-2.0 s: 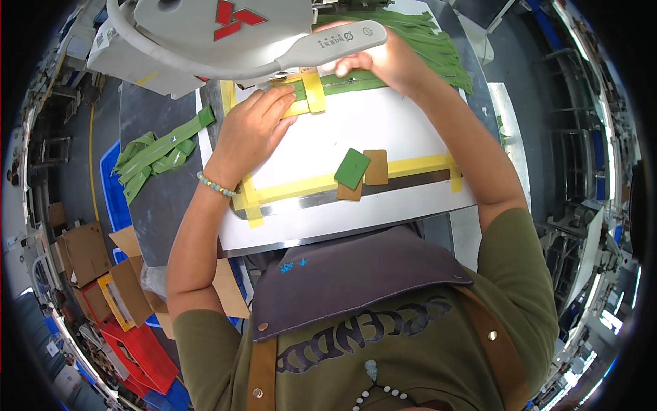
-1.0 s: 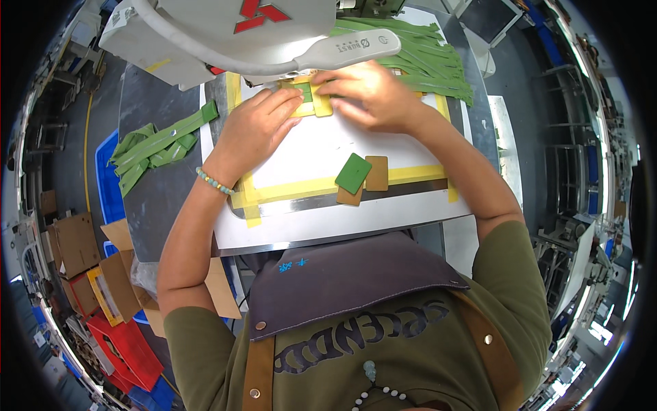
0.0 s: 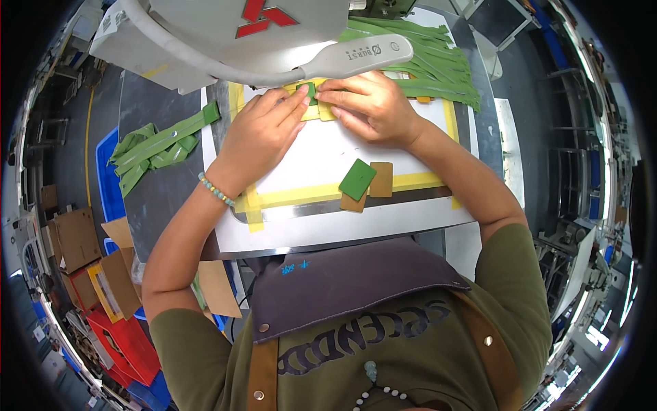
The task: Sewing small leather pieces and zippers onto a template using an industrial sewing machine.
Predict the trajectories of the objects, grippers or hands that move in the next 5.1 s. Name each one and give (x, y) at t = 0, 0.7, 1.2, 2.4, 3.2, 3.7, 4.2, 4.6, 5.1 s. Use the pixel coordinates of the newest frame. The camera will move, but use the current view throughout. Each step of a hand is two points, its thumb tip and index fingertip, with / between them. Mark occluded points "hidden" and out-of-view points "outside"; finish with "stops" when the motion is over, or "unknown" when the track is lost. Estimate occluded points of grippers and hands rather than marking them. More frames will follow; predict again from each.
green zipper: (402, 87) (404, 87) (405, 85) (421, 85) (422, 85) (432, 85) (428, 89) (393, 120) (393, 120)
green and tan leather piece: (310, 95) (310, 97) (312, 98) (312, 98) (308, 98) (308, 95) (307, 101) (307, 107) (307, 113)
left hand: (299, 126)/(304, 101) (289, 126)/(302, 103) (292, 129)/(304, 106) (284, 128)/(300, 111) (285, 128)/(299, 112) (281, 122)/(295, 107) (275, 124)/(280, 113) (260, 113)/(259, 100) (268, 131)/(272, 115)
right hand: (338, 110)/(326, 101) (333, 114)/(323, 106) (332, 123)/(319, 105) (351, 108)/(335, 99) (354, 113)/(337, 101) (353, 111)/(337, 99) (345, 108)/(330, 94) (353, 172)/(327, 161) (534, 406)/(521, 409)

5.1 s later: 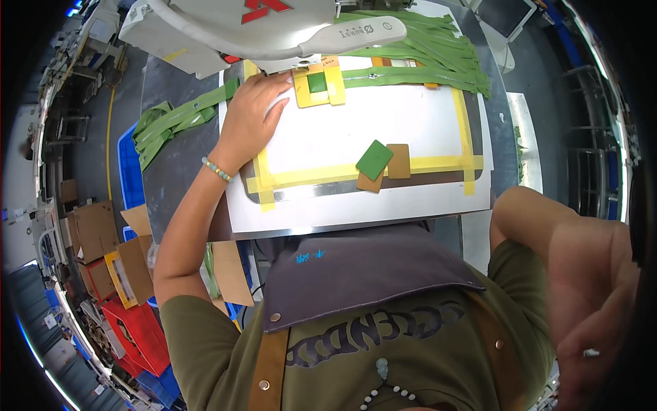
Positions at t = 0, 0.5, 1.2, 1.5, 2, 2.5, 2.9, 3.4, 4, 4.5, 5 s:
green zipper: (395, 76) (402, 73) (279, 178) (263, 176) (222, 170) (164, 120) (183, 111) stops
green and tan leather piece: (317, 82) (317, 82) (293, 107) (277, 111) (244, 90) (229, 87) stops
green and tan leather piece: (374, 160) (374, 160) (374, 160) (374, 160) (374, 160) (374, 160) (356, 126) (301, 110) (309, 79) (314, 79) (315, 80)
left hand: (284, 101)/(287, 85) (295, 88)/(295, 72) (299, 130)/(299, 98) (259, 122)/(284, 99) (195, 104)/(232, 90) (122, 139)/(118, 133) (217, 111)/(218, 93) (285, 119)/(289, 112) (294, 97)/(301, 86) (300, 96)/(307, 89) (298, 100)/(308, 90)
right hand: (568, 387)/(555, 389) (358, 75)/(359, 62) (316, 202)/(300, 182) (321, 112)/(310, 95) (328, 73)/(328, 61) (388, 146)/(381, 130) (364, 135)/(362, 123) (345, 101)/(363, 101) (342, 94)/(332, 84) (341, 98)/(331, 85) (338, 104)/(331, 84)

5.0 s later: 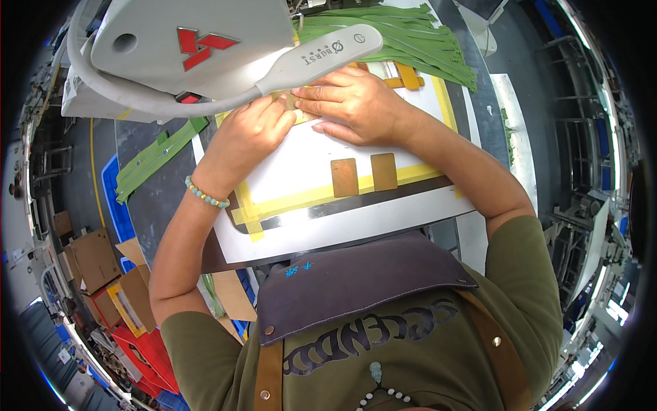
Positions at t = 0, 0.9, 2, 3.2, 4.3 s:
green zipper: hidden hidden (363, 37) (352, 81) (370, 86)
left hand: (272, 127)/(281, 116) (262, 131)/(271, 114) (257, 120)/(269, 105) (283, 132)/(285, 110) (289, 131)/(286, 110)
right hand: (315, 126)/(305, 105) (312, 134)/(293, 108) (355, 33)/(351, 22) (338, 94)/(322, 88) (363, 43)/(345, 26)

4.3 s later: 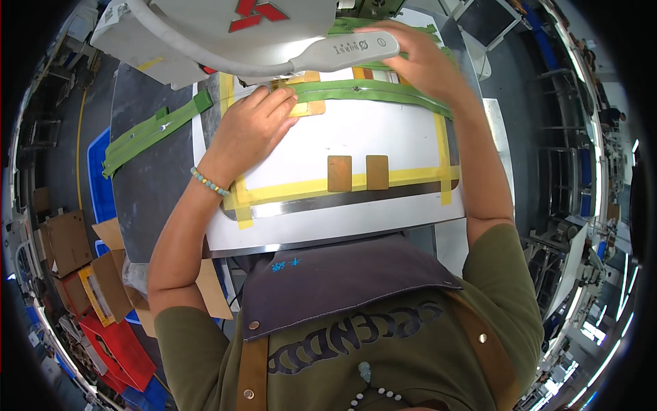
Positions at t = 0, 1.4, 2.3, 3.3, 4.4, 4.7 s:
green zipper: (375, 90) (387, 88) (388, 90) (390, 89) (394, 89) (396, 88)
left hand: (291, 123)/(292, 102) (268, 122)/(273, 99) (293, 127)/(293, 100) (277, 124)/(289, 107) (274, 120)/(289, 108) (274, 119)/(288, 107)
right hand: (375, 50)/(361, 32) (318, 134)/(298, 106) (324, 124)/(310, 105) (317, 132)/(309, 105) (330, 117)/(319, 99) (330, 115)/(319, 98)

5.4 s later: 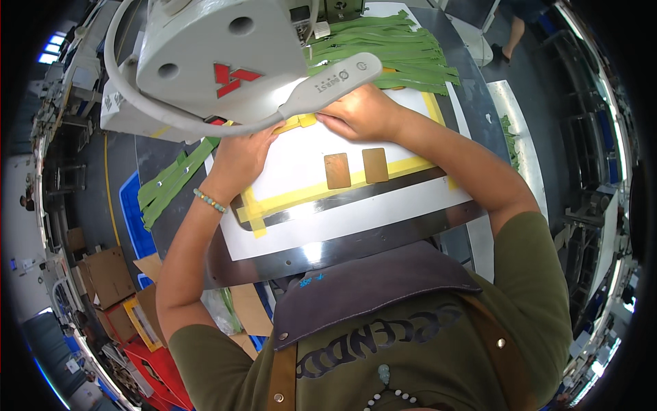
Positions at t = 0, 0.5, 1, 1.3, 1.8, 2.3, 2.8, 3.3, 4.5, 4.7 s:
green zipper: (388, 81) (383, 84) (389, 94) (334, 166) (373, 124) (374, 123) (223, 185) (172, 174) (173, 204) (175, 203)
green and tan leather piece: hidden hidden (287, 113) (285, 131) (302, 131) (302, 130) (230, 136) (212, 140) (219, 142) (220, 143)
tan leather piece: (375, 165) (375, 165) (375, 165) (375, 165) (375, 165) (375, 165) (379, 172) (384, 179) (379, 182) (379, 182)
left hand: (271, 138)/(279, 121) (250, 142)/(260, 127) (262, 142)/(264, 120) (285, 160)/(275, 124) (291, 143)/(292, 125) (294, 140)/(293, 120) (190, 144)/(226, 137) (122, 187)/(116, 187) (227, 139)/(226, 128) (223, 147)/(223, 133)
right hand: (327, 119)/(313, 110) (325, 117)/(312, 108) (316, 105)/(322, 97) (307, 172)/(324, 166) (331, 111)/(347, 121) (330, 110)/(345, 121) (337, 232)/(314, 209) (404, 180)/(389, 156) (304, 101)/(301, 96) (333, 129)/(331, 120)

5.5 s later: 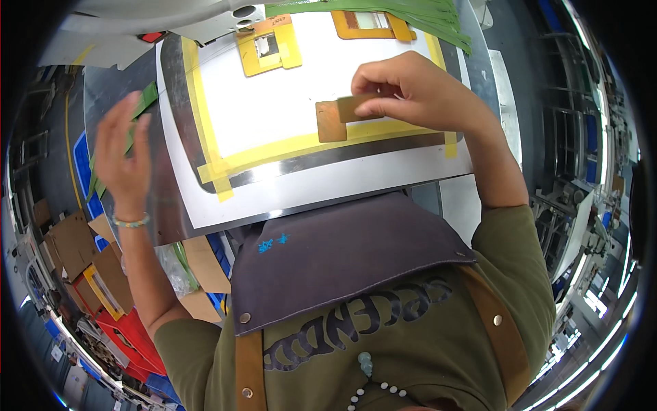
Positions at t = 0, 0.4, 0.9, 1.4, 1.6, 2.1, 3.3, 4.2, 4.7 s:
tan leather piece: (357, 108) (289, 126) (218, 73) (248, 44) (256, 43) (260, 40) (257, 42) (266, 36) (261, 39)
yellow template flap: (288, 45) (288, 45) (296, 14) hidden hidden hidden hidden hidden hidden
left hand: (146, 120)/(139, 99) (263, 145)/(280, 122) (204, 106)/(210, 83) (233, 77)/(248, 51) (237, 75)/(251, 51) (241, 69)/(255, 51) (238, 73)/(246, 55) (246, 58)/(260, 44) (231, 64)/(248, 43)
right hand: (364, 118)/(361, 102) (293, 116)/(291, 119) (287, 29)/(287, 22) (287, 58)/(279, 48) (300, 47)/(296, 43) (295, 55)/(285, 45) (287, 63)/(272, 42) (285, 72)/(282, 47) outside

